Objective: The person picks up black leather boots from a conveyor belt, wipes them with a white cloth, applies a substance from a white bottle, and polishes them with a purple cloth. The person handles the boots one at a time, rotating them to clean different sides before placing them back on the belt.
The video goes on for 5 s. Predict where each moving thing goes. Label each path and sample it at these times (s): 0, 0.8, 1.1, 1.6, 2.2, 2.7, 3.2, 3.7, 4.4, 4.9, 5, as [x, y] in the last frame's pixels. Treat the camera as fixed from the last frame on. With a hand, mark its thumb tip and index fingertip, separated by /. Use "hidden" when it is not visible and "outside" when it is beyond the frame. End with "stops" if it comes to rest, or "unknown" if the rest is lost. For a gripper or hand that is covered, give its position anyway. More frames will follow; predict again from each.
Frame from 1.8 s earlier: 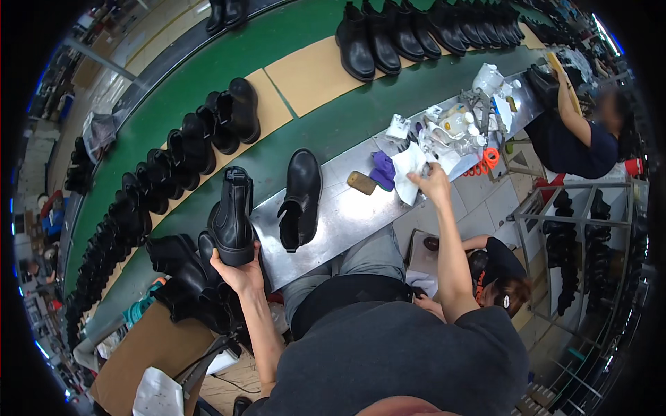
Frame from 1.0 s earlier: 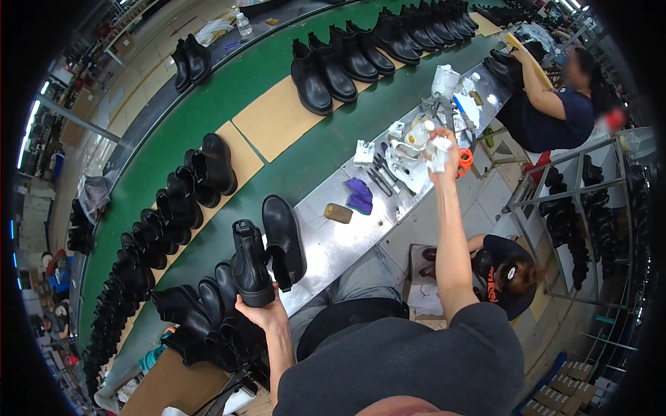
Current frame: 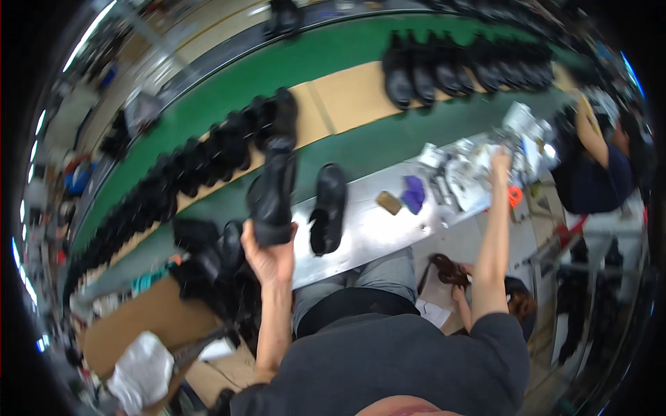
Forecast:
black leather ankle boot: [272, 200] [252, 182] [254, 180] [266, 178] [279, 183] [261, 183] [250, 185] [231, 197] [236, 199] [275, 183] [270, 185]
white cloth: [496, 158] [321, 230] [318, 232] [321, 231] [325, 225] [493, 179] [475, 179] [547, 163] [500, 158] [342, 215] [318, 224]
white plastic bottle: [482, 159] [482, 159] [482, 159] [482, 159] [482, 159] [499, 165] [511, 160] [589, 139] [493, 156] [491, 169] [491, 169]
left hand: [254, 214]/[272, 199] [294, 223]/[237, 215] [268, 220]/[236, 208] [257, 217]/[247, 194] [249, 217]/[272, 200] [234, 212]/[252, 197] [224, 226]/[242, 202] [214, 245]/[226, 197] [209, 234]/[235, 202] [240, 204]/[262, 189] [238, 212]/[255, 197]
right hand: [507, 159]/[509, 152] [305, 209]/[304, 195] [302, 211]/[300, 196] [303, 209]/[302, 188] [319, 195]/[313, 184] [504, 166]/[503, 163] [478, 190]/[492, 168] [556, 153]/[574, 144] [508, 147]/[499, 145] [349, 194]/[345, 165] [308, 208]/[305, 182]

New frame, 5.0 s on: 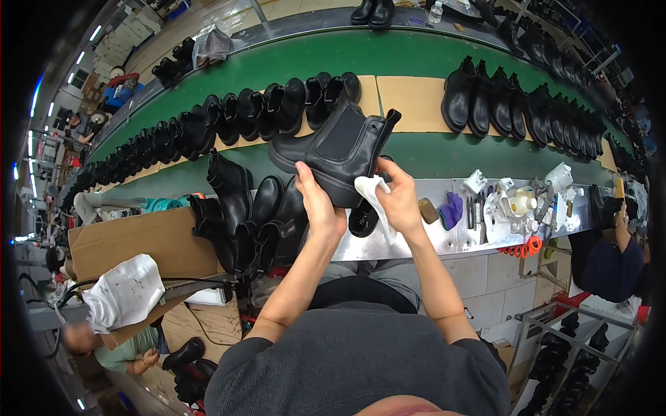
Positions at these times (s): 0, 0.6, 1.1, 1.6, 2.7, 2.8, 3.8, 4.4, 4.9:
black leather ankle boot: [335, 151] [327, 146] [339, 152] [318, 143] [339, 161] [335, 162] [280, 180] [305, 214] [295, 222]
black leather ankle boot: [363, 216] [363, 216] [363, 216] [363, 216] [363, 216] [363, 216] [374, 195] [448, 206] [428, 210]
white cloth: [375, 202] [376, 199] [364, 192] [320, 181] [362, 164] [356, 168] [488, 205] stops
left hand: [295, 165]/[310, 158] [291, 165]/[291, 163] [302, 166]/[341, 155] [287, 176]/[320, 165] [304, 173]/[339, 171] [304, 175]/[339, 173] [276, 177]/[306, 163] [311, 202]/[361, 190] [302, 202]/[334, 189]
right hand: [367, 184]/[370, 160] [364, 180]/[365, 171] [361, 175]/[362, 161] [327, 175]/[334, 155] [349, 166]/[352, 152] [351, 167]/[354, 153] [374, 210]/[393, 183] [432, 220]/[430, 216] [446, 224]/[438, 207]

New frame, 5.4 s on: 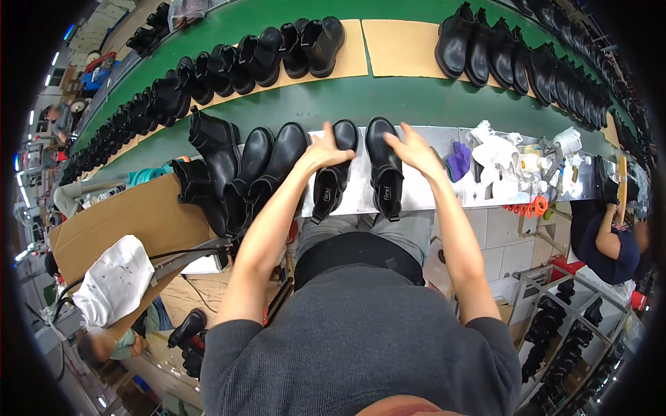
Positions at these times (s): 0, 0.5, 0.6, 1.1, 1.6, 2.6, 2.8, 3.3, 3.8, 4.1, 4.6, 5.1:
black leather ankle boot: [333, 175] [323, 202] [324, 211] [324, 213] [319, 177] [337, 167] [346, 160] [388, 82] [341, 44] stops
black leather ankle boot: [385, 168] [400, 201] [401, 211] [402, 216] [474, 178] [384, 151] [383, 153] [423, 77] [373, 39] [366, 43] stops
black leather ankle boot: [454, 42] [454, 42] [454, 42] [454, 42] [454, 42] [454, 42] [454, 42] [454, 42] [454, 42] [454, 42] [442, 42] [409, 160]
black leather ankle boot: [478, 49] [478, 49] [478, 49] [478, 49] [478, 49] [478, 49] [478, 49] [478, 49] [478, 49] [478, 49] [467, 42] [373, 155]
left hand: [351, 152]/[321, 121] [346, 173]/[322, 131] [350, 185]/[327, 141] [345, 153]/[332, 147] [285, 121]/[344, 101] [330, 158]/[327, 168] [336, 160]/[333, 169] [368, 170]/[348, 150] [372, 202]/[345, 158] [368, 203]/[342, 157] [359, 187]/[333, 152] outside
right hand: [386, 135]/[403, 121] [384, 183]/[394, 130] [381, 194]/[392, 141] [384, 159]/[379, 154] [474, 119]/[425, 99] [364, 191]/[379, 173] [362, 187]/[374, 181] [416, 86]/[430, 90] [347, 37]/[353, 38] [413, 7]/outside [444, 49]/[454, 46] [387, 180]/[383, 174]

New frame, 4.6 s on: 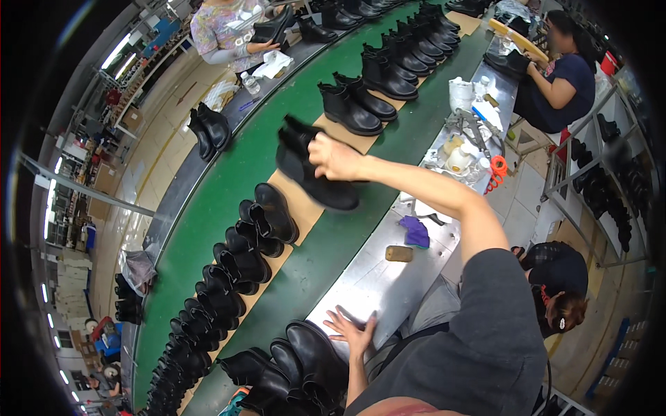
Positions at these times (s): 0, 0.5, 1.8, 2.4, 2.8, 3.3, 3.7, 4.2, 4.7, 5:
black leather ankle boot: [312, 175] [378, 289] [382, 322] [382, 322] [382, 322] [378, 298] [374, 297] [354, 283] [339, 277] [349, 317]
black leather ankle boot: [325, 153] [352, 315] [353, 346] [353, 346] [353, 346] [351, 301] [351, 300] [375, 297] [376, 290] [324, 315]
left hand: [372, 319]/[333, 313] outside unknown
right hand: [319, 176]/[322, 166] [380, 312]/[374, 311] [443, 173]/[466, 146] [408, 199]/[402, 173] [482, 143]/[518, 112] [381, 280]/[387, 265] [386, 267]/[381, 275] [391, 258]/[382, 271] [387, 257]/[376, 268] [388, 252]/[367, 261]

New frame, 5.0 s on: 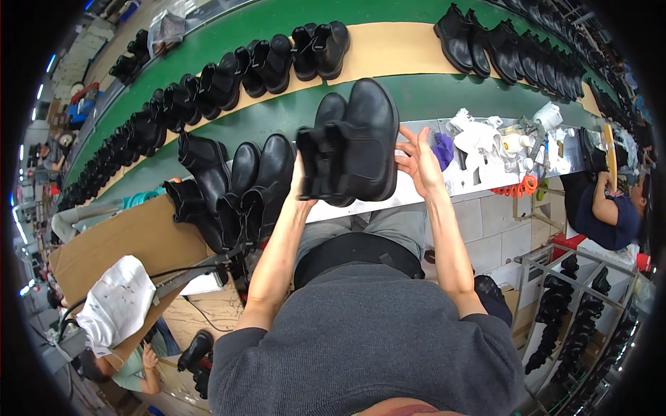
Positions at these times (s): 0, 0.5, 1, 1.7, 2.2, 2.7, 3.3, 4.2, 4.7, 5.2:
white cloth: [476, 144] [476, 144] [476, 144] [473, 149] [464, 104] [484, 118] [511, 151] [498, 108] [451, 69] [402, 38]
white plastic bottle: [514, 144] [514, 144] [514, 144] [514, 144] [514, 144] [514, 144] [515, 148] [536, 93] [439, 50] [438, 22]
black leather ankle boot: [364, 140] [346, 147] [364, 160] stops
black leather ankle boot: [324, 140] [296, 163] [325, 166] [327, 168] [330, 164] stops
black leather ankle boot: hidden hidden hidden hidden hidden hidden outside outside outside [378, 5]
left hand: [299, 137]/[334, 137] [304, 146]/[329, 146] [303, 161]/[326, 163] [305, 157]/[302, 168] [459, 81]/[453, 59] [446, 119]/[464, 111] outside outside outside [365, 21]/[372, 26]
right hand: [429, 129]/[397, 129] [412, 126]/[392, 121] [381, 152]/[378, 158] [485, 153]/[487, 150] [460, 76]/[465, 66] [487, 112]/[488, 103] [515, 145]/[515, 141] [483, 109]/[500, 109] [448, 66]/[441, 66] [407, 46]/[399, 35]

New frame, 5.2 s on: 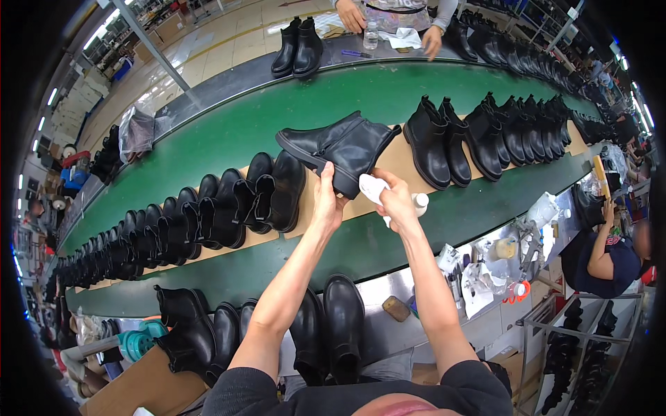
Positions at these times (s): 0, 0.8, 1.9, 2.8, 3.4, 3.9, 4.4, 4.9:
white cloth: [374, 189] [375, 182] [392, 148] [369, 157] [360, 182] [384, 140] [382, 119] [406, 151]
black leather ankle boot: [338, 149] [339, 140] [353, 131] [357, 129] [339, 118] [331, 115] [334, 120] [330, 113]
left hand: [327, 163]/[338, 161] [334, 157]/[312, 156] [334, 142]/[351, 149] [332, 154]/[357, 151] [336, 130]/[339, 132] [331, 129]/[327, 130] [340, 137]/[313, 141] [308, 133]/[339, 129]
right hand: [381, 190]/[371, 172] [367, 173]/[369, 177] [391, 149]/[381, 149] [363, 146]/[368, 128] [366, 182]/[369, 126] [386, 140]/[387, 119] [382, 119]/[386, 109] [407, 132]/[379, 113]

